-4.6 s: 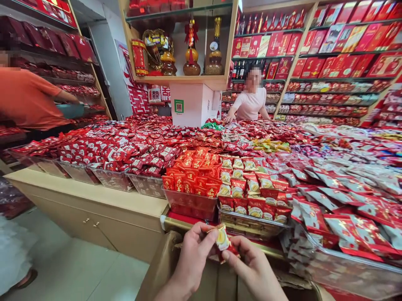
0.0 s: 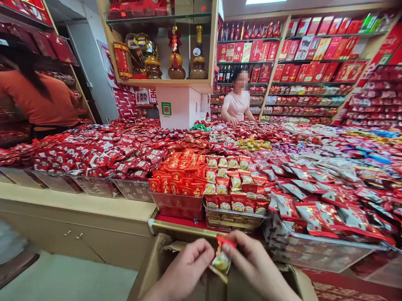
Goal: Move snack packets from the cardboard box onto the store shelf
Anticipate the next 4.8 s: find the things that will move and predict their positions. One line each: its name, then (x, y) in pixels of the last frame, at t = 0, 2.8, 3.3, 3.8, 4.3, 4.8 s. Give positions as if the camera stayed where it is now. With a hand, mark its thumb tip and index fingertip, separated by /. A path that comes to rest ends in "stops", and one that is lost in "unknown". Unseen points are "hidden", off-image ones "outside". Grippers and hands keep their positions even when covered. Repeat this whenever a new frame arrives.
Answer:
red and gold snack packet: hidden hidden hidden (222, 278) (222, 247) (228, 234)
right hand: (223, 247)/(223, 253) (235, 176)/(233, 171) unknown

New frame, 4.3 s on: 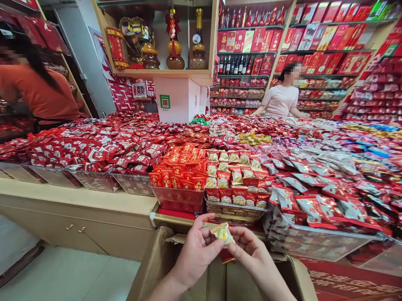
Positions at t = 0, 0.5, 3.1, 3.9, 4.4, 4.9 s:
red and gold snack packet: (224, 238) (230, 226) hidden hidden hidden hidden
left hand: (226, 241)/(216, 217) (211, 260)/(210, 241) (194, 269)/(198, 264) (193, 233)/(194, 234) (196, 233)/(197, 233) unknown
right hand: (231, 243)/(228, 234) (241, 218)/(239, 216) (235, 149)/(232, 150) (215, 148)/(213, 148) (223, 148)/(219, 149) unknown

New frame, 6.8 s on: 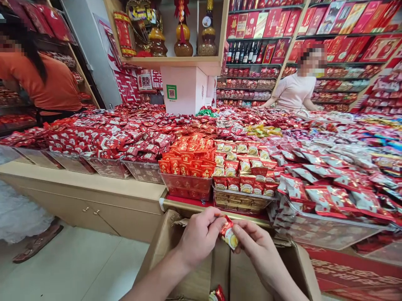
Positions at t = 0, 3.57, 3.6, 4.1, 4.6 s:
red and gold snack packet: hidden (236, 242) (234, 239) (231, 215) (229, 224)
red and gold snack packet: hidden (213, 253) (211, 257) (208, 250) (204, 242)
left hand: (225, 217)/(226, 220) (216, 237)/(219, 246) (216, 234)/(220, 243) (231, 222)/(231, 223) (219, 212)/(227, 219)
right hand: (235, 226)/(229, 227) (241, 233)/(243, 240) (241, 233)/(243, 240) (240, 212)/(240, 218) (237, 224)/(239, 224)

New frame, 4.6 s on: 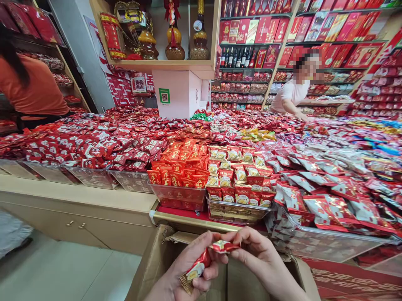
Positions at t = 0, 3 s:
red and gold snack packet: (224, 247) (230, 158)
right hand: (233, 248)/(235, 247) (225, 161)/(227, 163)

